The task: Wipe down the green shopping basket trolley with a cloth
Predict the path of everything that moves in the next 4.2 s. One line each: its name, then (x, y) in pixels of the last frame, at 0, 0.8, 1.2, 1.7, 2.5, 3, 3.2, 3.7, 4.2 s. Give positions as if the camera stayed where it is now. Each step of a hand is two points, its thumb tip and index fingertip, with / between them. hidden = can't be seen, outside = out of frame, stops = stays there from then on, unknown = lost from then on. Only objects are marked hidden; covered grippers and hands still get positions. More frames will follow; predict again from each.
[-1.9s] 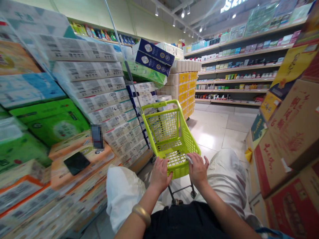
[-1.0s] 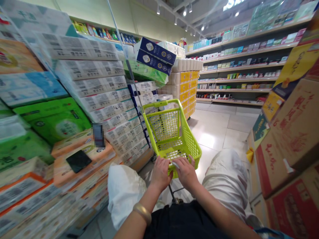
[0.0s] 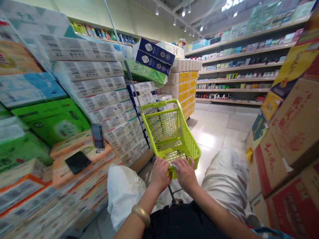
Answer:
small white cloth: (175, 167) (189, 160) (194, 159) (191, 160) (189, 161) (185, 164) (178, 167) (177, 167) (174, 168)
right hand: (178, 166)/(173, 163) (190, 163)/(185, 157) (194, 161)/(189, 155) (192, 162)/(187, 156) (191, 165)/(186, 159) (186, 166)/(181, 161) (181, 167)/(175, 163) (180, 169)/(174, 162) (178, 170)/(171, 163)

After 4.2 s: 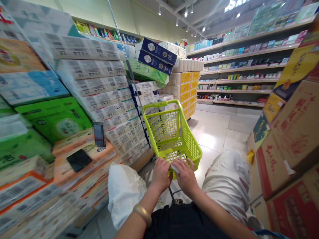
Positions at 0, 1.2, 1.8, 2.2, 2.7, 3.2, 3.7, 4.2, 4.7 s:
green shopping basket trolley: (172, 139) (172, 140) (176, 140) (180, 139) (184, 139) (183, 139) (181, 139) (179, 140) (178, 140)
small white cloth: (175, 167) (189, 164) (184, 166) (181, 163) (185, 159) (186, 159) (183, 162) (181, 164) (180, 165)
left hand: (171, 172)/(172, 169) (165, 174)/(165, 173) (155, 171)/(160, 156) (179, 177)/(177, 167) (177, 175)/(173, 173) (177, 176)/(173, 174) stops
right hand: (178, 170)/(172, 163) (190, 166)/(185, 161) (185, 169)/(179, 164) (184, 164)/(178, 160) (186, 161)/(180, 157) (187, 160)/(181, 158) (184, 164)/(179, 161) (182, 166)/(176, 163) (181, 166)/(175, 163)

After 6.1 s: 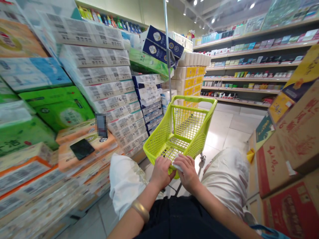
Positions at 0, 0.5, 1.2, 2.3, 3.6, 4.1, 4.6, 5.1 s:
green shopping basket trolley: (180, 133) (180, 134) (180, 134) (177, 133) (171, 133) (172, 133) (172, 134) (174, 134)
small white cloth: (177, 166) (177, 166) (180, 157) (183, 145) (171, 147) (172, 147) (166, 150) (167, 150)
left hand: (176, 169)/(172, 168) (175, 169)/(171, 168) (173, 169)/(169, 168) (178, 160)/(175, 156) (164, 163)/(163, 156) (164, 161)/(163, 156) (159, 162)/(159, 157) (160, 162)/(160, 158)
right hand: (180, 166)/(174, 162) (180, 165)/(174, 162) (182, 158)/(176, 156) (183, 146)/(179, 145) (172, 148)/(167, 147) (174, 148)/(169, 147) (170, 151)/(164, 149) (171, 151)/(165, 148)

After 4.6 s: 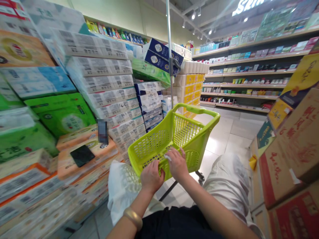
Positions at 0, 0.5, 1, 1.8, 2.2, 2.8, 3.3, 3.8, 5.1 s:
green shopping basket trolley: (173, 140) (176, 141) (178, 140) (182, 142) (185, 142) (184, 142) stops
small white cloth: (167, 157) (169, 157) (168, 157) (180, 152) (172, 158) (180, 153) (172, 157) (169, 160) (179, 153)
right hand: (171, 157)/(166, 156) (172, 158)/(166, 155) (172, 158)/(166, 155) (183, 154)/(177, 150) (176, 159)/(170, 156) (185, 155)/(178, 151) (178, 158)/(170, 154) (174, 160)/(168, 158) (181, 157)/(175, 152)

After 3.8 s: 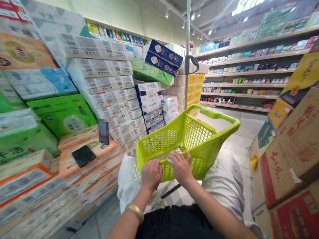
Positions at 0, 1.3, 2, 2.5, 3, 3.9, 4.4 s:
small white cloth: (169, 160) (179, 153) (179, 150) (183, 149) (180, 152) (188, 148) (190, 147)
left hand: (160, 165)/(160, 165) (160, 166)/(160, 165) (165, 162)/(167, 151) (175, 166)/(176, 150) stops
right hand: (174, 160)/(168, 158) (182, 157)/(176, 152) (182, 152)/(176, 149) (188, 150)/(182, 146) (186, 152)/(179, 148) (192, 150)/(185, 145) (195, 148)/(188, 144)

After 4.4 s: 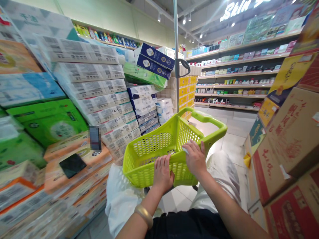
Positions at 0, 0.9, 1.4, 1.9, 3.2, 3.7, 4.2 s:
green shopping basket trolley: (173, 145) (171, 145) (171, 145) (171, 145) (181, 142) (176, 140) (175, 140)
small white cloth: (185, 150) (208, 136) (213, 136) (210, 138) (225, 152) (192, 159) (196, 148)
left hand: (170, 171)/(170, 155) (165, 167)/(166, 152) (188, 164)/(188, 143) (187, 165)/(188, 145) (191, 166)/(192, 149) (182, 167)/(176, 147) (189, 164)/(189, 154)
right hand: (190, 151)/(183, 147) (208, 136)/(204, 135) (210, 137)/(206, 134) (209, 140)/(204, 137) (224, 151)/(219, 148) (194, 160)/(186, 157) (198, 151)/(192, 148)

